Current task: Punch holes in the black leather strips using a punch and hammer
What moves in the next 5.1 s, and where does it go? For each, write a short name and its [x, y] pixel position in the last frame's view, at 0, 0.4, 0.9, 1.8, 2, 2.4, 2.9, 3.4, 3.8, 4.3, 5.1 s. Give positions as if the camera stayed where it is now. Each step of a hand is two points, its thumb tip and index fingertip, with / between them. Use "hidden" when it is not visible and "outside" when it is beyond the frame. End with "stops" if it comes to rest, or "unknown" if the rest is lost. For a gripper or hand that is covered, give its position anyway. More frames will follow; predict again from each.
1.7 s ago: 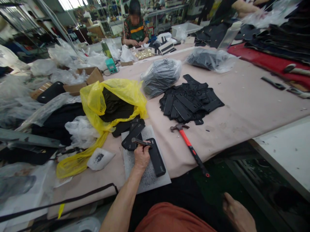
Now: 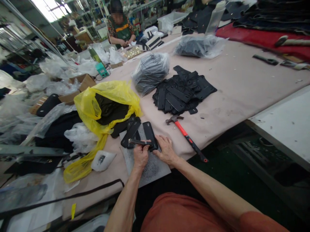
claw hammer with red and black handle: [188, 137] [188, 137] [188, 137] [188, 137] [187, 136] [195, 150] [185, 144] [210, 121] [201, 131] [189, 137] [189, 137]
metal hole punch: [139, 142] [142, 144] [143, 145] [150, 144] [151, 144] [153, 142] [153, 143] [152, 141] [152, 141] [149, 142] [141, 142]
left hand: [147, 145]/[149, 142] [150, 145]/[152, 142] [151, 145]/[153, 142] [153, 146]/[156, 141] [153, 146]/[155, 141] [153, 147]/[155, 144] [152, 147]/[154, 145] [152, 147]/[154, 145] [152, 147]/[154, 144] [152, 145]/[154, 141] [147, 147]/[149, 143]
right hand: [155, 152]/[154, 137] [155, 151]/[154, 137] [155, 151]/[154, 137] [166, 144]/[164, 134] [182, 138]/[181, 131] [184, 142]/[185, 145] [182, 147]/[189, 150] [190, 133]/[192, 135] [188, 133]/[193, 137] [158, 146]/[155, 137] [158, 148]/[156, 146]

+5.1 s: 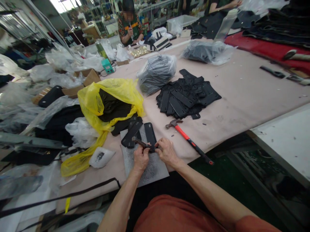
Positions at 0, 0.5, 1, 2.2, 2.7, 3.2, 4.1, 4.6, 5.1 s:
metal hole punch: [141, 142] [142, 143] [142, 144] [142, 143] [142, 144] [142, 144] [132, 148] stops
black leather strip: [151, 137] [150, 138] [150, 138] [150, 138] [150, 138] [150, 137] [149, 128] [163, 129] [170, 131]
left hand: [147, 147]/[149, 144] [147, 148]/[149, 144] [147, 148]/[149, 144] [147, 148]/[148, 143] [147, 149]/[148, 145] [147, 149]/[148, 145] [136, 151]/[139, 148] stops
right hand: [158, 149]/[156, 147] [172, 160]/[171, 161] [166, 156]/[161, 152] [187, 169]/[188, 174] [215, 188]/[215, 190] [153, 144]/[157, 141] [150, 131]/[155, 131] [156, 127]/[155, 126] [167, 122]/[166, 125]

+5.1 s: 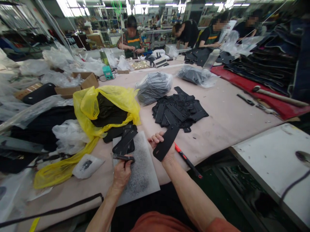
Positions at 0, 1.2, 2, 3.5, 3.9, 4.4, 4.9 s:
metal hole punch: [124, 158] [125, 158] [127, 157] [135, 148] [136, 148] [138, 147] [141, 147]
black leather strip: [166, 142] [173, 118] hidden hidden hidden hidden hidden
black leather strip: [125, 140] [125, 140] [120, 144] [148, 166] stops
left hand: [130, 160]/[132, 157] [129, 161]/[132, 157] [128, 162]/[131, 158] [141, 150]/[143, 147] [143, 149]/[145, 147] stops
right hand: [164, 133]/[163, 136] [176, 114]/[176, 111] [127, 144]/[122, 139] [151, 162]/[149, 153] stops

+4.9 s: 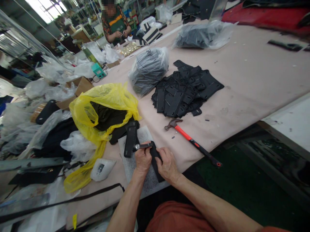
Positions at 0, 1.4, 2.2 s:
claw hammer with red and black handle: [194, 142] hidden [175, 153]
metal hole punch: [144, 146] [149, 141] [150, 144]
right hand: [158, 158]/[156, 150] [188, 138]/[180, 136] [170, 152]/[177, 155]

